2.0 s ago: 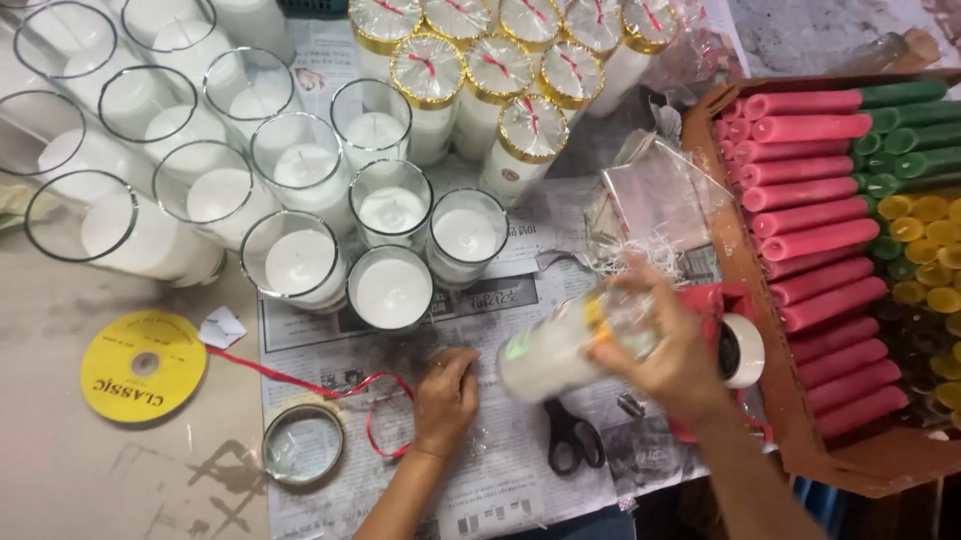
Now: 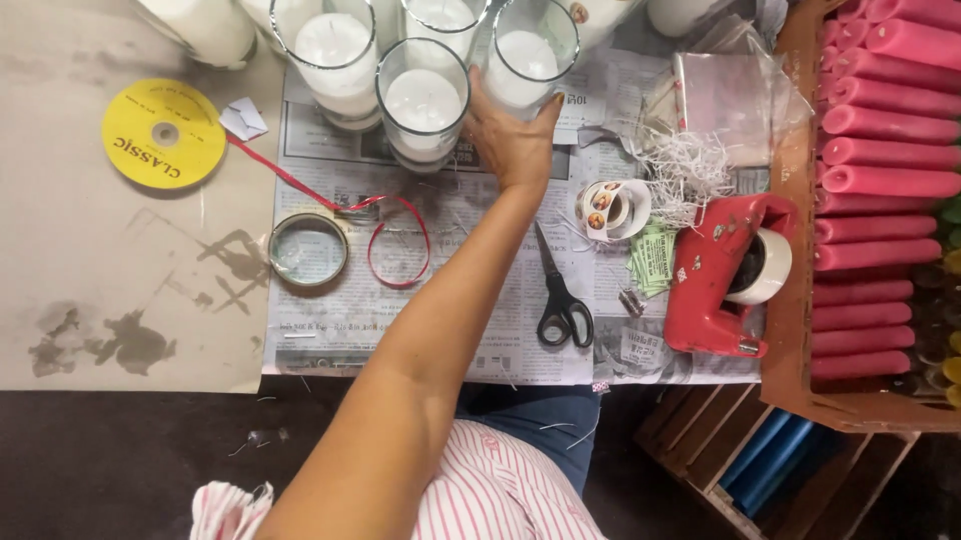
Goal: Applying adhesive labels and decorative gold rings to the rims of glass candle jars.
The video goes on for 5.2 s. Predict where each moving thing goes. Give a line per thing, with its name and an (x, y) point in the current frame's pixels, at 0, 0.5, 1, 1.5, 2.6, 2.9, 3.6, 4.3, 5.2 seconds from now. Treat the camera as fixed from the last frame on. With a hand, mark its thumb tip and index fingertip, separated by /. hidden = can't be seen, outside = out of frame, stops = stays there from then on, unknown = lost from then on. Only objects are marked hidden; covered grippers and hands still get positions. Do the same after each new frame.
open glass jar with white candle: (526, 63) (552, 144) (522, 267) (519, 264) (519, 264) (519, 264) (519, 264) (527, 280) (536, 282)
green printed paper label: hidden hidden hidden hidden (659, 274) (657, 299) (644, 335) (546, 329) (532, 329)
left hand: (558, 97)/(469, 68) (567, 191)/(518, 115) (493, 306)/(476, 243) (454, 306)/(455, 279) (558, 366)/(568, 359) (631, 311)/(651, 266) (493, 315)/(463, 294) (519, 284)/(533, 253) (537, 336)/(526, 267)

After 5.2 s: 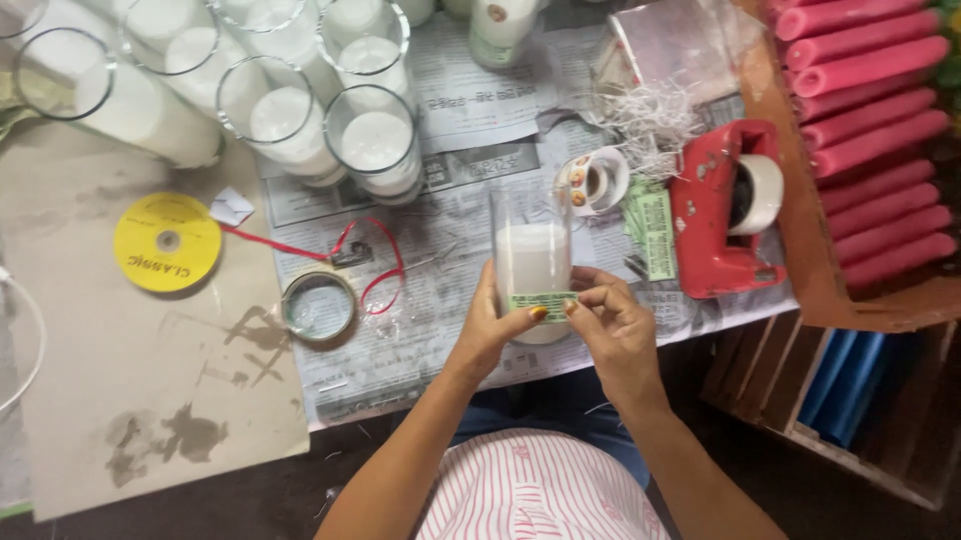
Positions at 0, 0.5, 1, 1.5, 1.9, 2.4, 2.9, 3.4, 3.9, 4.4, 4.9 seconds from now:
open glass jar with white candle: (533, 262) (517, 267) (529, 267) (547, 264) (552, 268) (542, 273) (533, 263) (538, 280) (550, 267) (535, 278) (531, 282)
green printed paper label: (542, 307) (524, 311) (535, 313) (553, 311) (554, 318) (533, 309) (540, 303) (561, 312) (593, 294) stops
left hand: (547, 312)/(521, 251) (533, 316)/(513, 257) (545, 319)/(524, 259) (561, 318)/(536, 257) (561, 322)/(536, 256) (539, 309)/(533, 263) (523, 301)/(524, 250) (546, 321)/(543, 262) (585, 326)/(554, 258) (571, 325)/(509, 249) (582, 335)/(510, 251)
right hand: (568, 308)/(576, 308) (761, 270)/(758, 257) (778, 293)/(777, 287) (677, 324)/(665, 325) (595, 310)/(611, 325) (575, 319)/(597, 312) (784, 266)/(775, 257) (780, 298)/(775, 289) (659, 344)/(644, 344) (594, 313)/(591, 335) (585, 310)/(582, 332)

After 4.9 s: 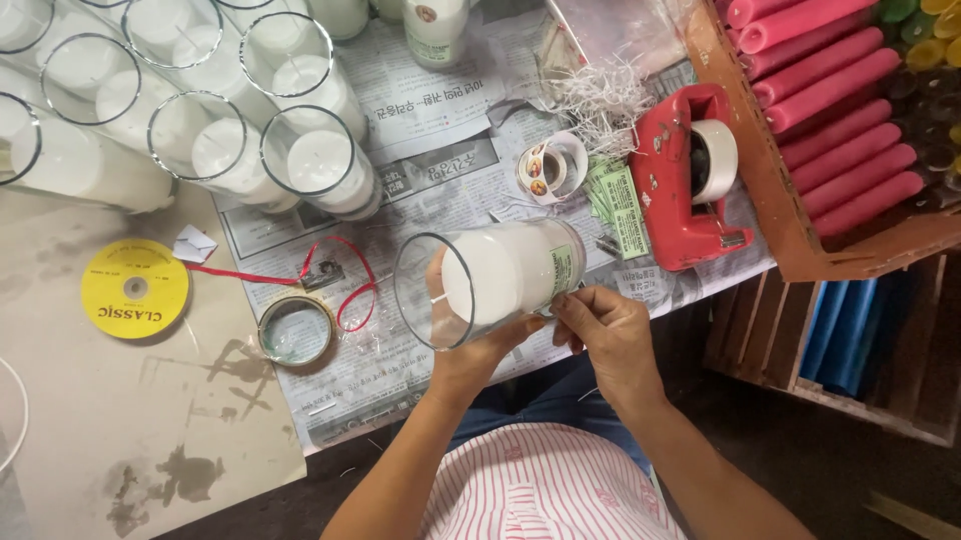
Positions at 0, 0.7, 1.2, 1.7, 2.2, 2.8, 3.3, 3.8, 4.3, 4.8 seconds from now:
open glass jar with white candle: (493, 278) (443, 251) (472, 245) (472, 245) (472, 245) (472, 245) (472, 245) (472, 245) (472, 245) (476, 222)
green printed paper label: (560, 276) hidden hidden hidden hidden hidden hidden hidden hidden (479, 274)
small round picture sticker: hidden hidden hidden (551, 185) (559, 179) (576, 175) (570, 214) (563, 256) (583, 276) (574, 268)
left hand: (549, 324)/(467, 249) (483, 291)/(425, 222) (463, 300)/(423, 213) (558, 283)/(541, 243) (563, 195)/(569, 194) (558, 193)/(565, 186) (576, 232)/(578, 221) (568, 264)/(572, 254) (517, 321)/(523, 303) (487, 253)/(460, 202)
right hand: (554, 298)/(554, 320) (519, 338)/(526, 336) (545, 306)/(544, 307) (565, 183)/(561, 181) (571, 184)/(564, 180) (590, 173)/(584, 168) (600, 211)/(595, 209) (592, 261)/(583, 252) (596, 278)/(595, 276) (587, 275)/(583, 268)

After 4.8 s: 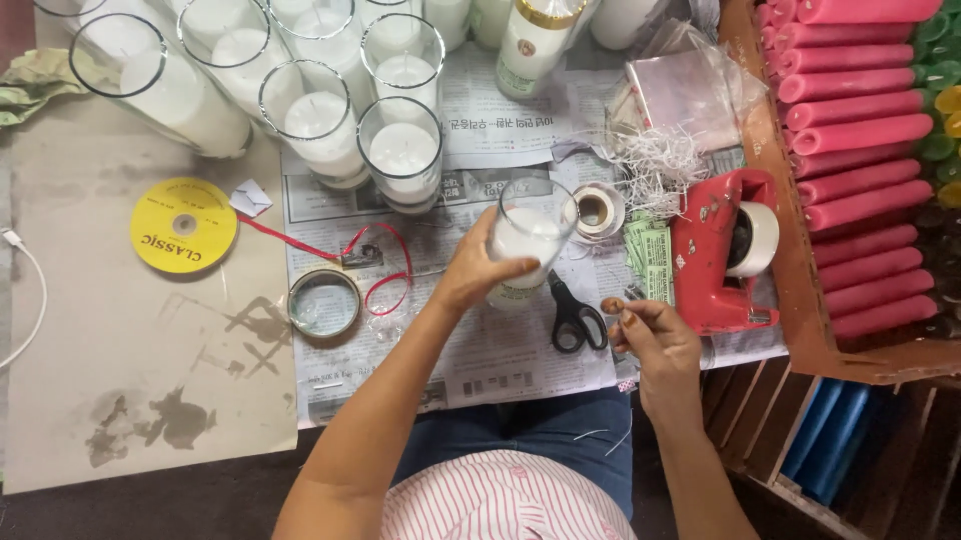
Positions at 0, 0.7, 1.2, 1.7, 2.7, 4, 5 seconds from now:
open glass jar with white candle: (527, 243) (530, 287) (528, 287) (534, 253) (522, 265) stops
green printed paper label: (518, 291) (533, 326) (533, 328) hidden hidden hidden hidden
small round picture sticker: (611, 306) (545, 282) (543, 282) hidden hidden hidden hidden
roll of gold tape: (324, 303) (324, 303) (324, 303) (324, 303) (324, 303) (398, 350) (515, 368)
left hand: (534, 273)/(514, 221) (518, 250)/(531, 267) (525, 259)/(526, 266) (527, 293)/(520, 219) (328, 342)/(294, 309) (372, 370)/(384, 353) (515, 367)/(522, 364)
right hand: (622, 316)/(619, 308) (557, 279)/(556, 286) (542, 280)/(553, 285) (509, 299)/(562, 220) (562, 345)/(564, 318) (549, 337)/(542, 333) (545, 359)/(535, 365)

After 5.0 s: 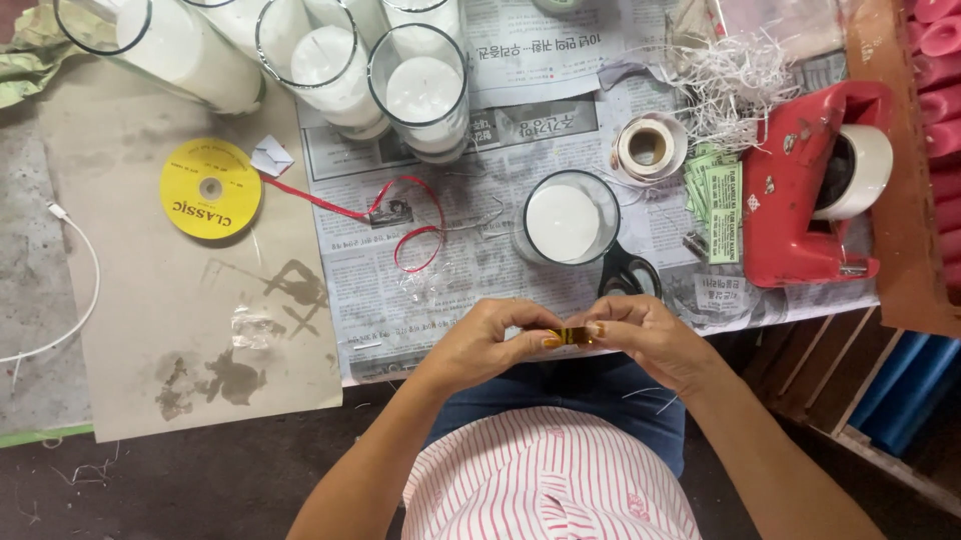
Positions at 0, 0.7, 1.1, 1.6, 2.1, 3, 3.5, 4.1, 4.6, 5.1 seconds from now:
roll of gold tape: (559, 336) (550, 310) (548, 312) (541, 317) (534, 321) (425, 243) (429, 240) (432, 232) stops
left hand: (559, 338)/(567, 333) (583, 340)/(568, 336) (585, 341)/(567, 338) (586, 340)/(558, 336) (558, 367)/(558, 360) (472, 279)/(447, 287) (478, 276)/(453, 282) (479, 267)/(455, 272) stops
right hand: (592, 326)/(581, 332) (604, 321)/(589, 296) (600, 312)/(591, 305) (599, 322)/(592, 316) (613, 294)/(618, 295) (634, 270)/(641, 273) (635, 266)/(642, 270) (627, 240)/(638, 242) (624, 215)/(634, 207) (544, 289)/(627, 185)

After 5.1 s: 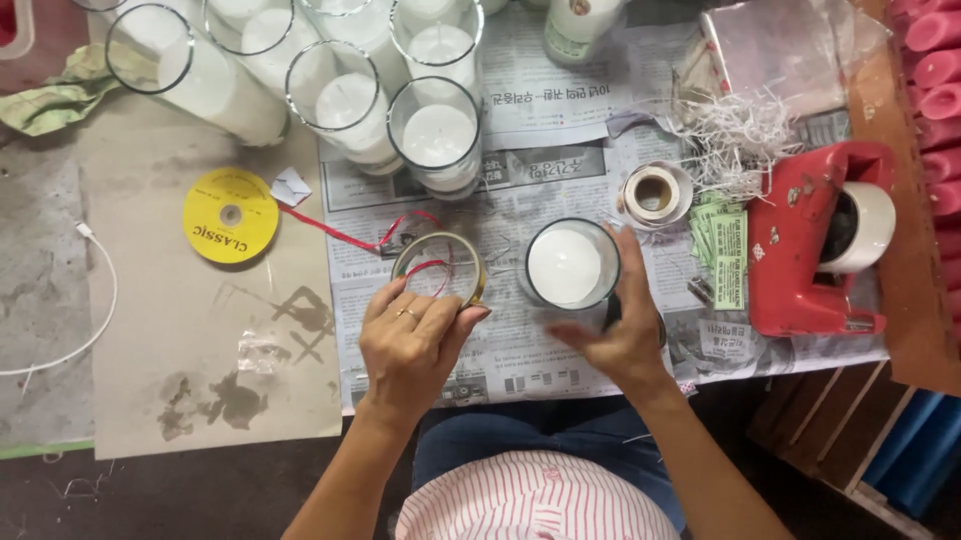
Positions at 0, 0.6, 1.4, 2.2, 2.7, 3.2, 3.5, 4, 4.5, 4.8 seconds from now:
open glass jar with white candle: (569, 266) (576, 286) (595, 274) (576, 303) (577, 295) (583, 299) (578, 301) (572, 305) (585, 279) (565, 266)
roll of gold tape: (437, 272) (484, 242) (497, 267) (495, 250) (475, 293) (441, 255) (470, 228) (493, 246) (481, 278) (460, 265)
left hand: (483, 310)/(461, 309) (520, 280)/(492, 276) (551, 307)/(519, 310) (527, 303)/(502, 292) (534, 326)/(502, 330) (479, 297)/(455, 298) (498, 271)/(477, 273) (523, 292)/(496, 286) (526, 309)/(503, 318) (515, 278)/(490, 290)
right hand: (547, 332)/(631, 235) (558, 337)/(598, 234) (541, 306)/(643, 244) (573, 360)/(577, 251) (553, 362)/(609, 241) (545, 331)/(624, 259) (551, 347)/(600, 254) (573, 361)/(599, 249) (545, 336)/(601, 246) (529, 298)/(595, 212)

